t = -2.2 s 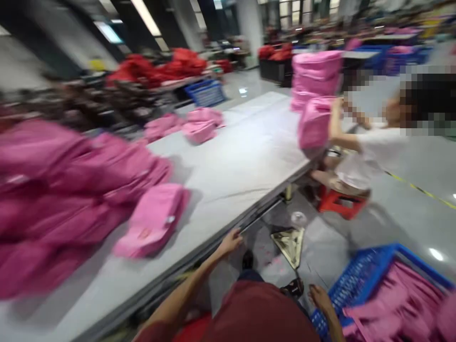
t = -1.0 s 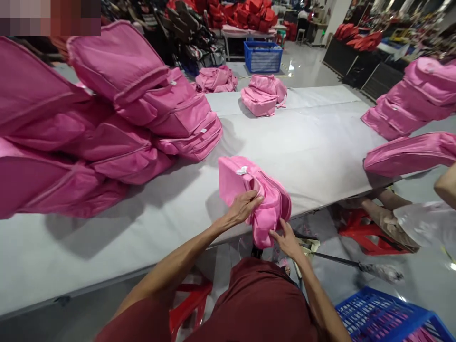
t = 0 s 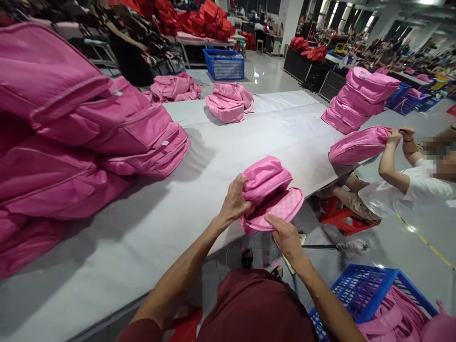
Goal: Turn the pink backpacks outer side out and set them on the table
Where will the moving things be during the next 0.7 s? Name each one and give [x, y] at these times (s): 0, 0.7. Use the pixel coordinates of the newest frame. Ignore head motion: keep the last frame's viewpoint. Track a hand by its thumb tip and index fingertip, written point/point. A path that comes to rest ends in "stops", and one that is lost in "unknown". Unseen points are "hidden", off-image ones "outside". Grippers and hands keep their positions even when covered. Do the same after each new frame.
pink backpack: [269, 195] [315, 223]
left hand: [248, 199]/[249, 179] [276, 218]/[288, 199]
right hand: [274, 233]/[264, 221] [305, 218]/[311, 199]

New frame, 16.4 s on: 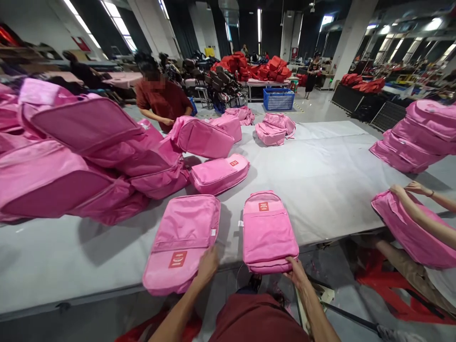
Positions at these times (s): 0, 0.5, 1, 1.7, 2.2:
pink backpack: [269, 233] [277, 242] [291, 212] [290, 217] [289, 217]
right hand: [285, 256]/[289, 257] [298, 269]/[296, 270] unknown

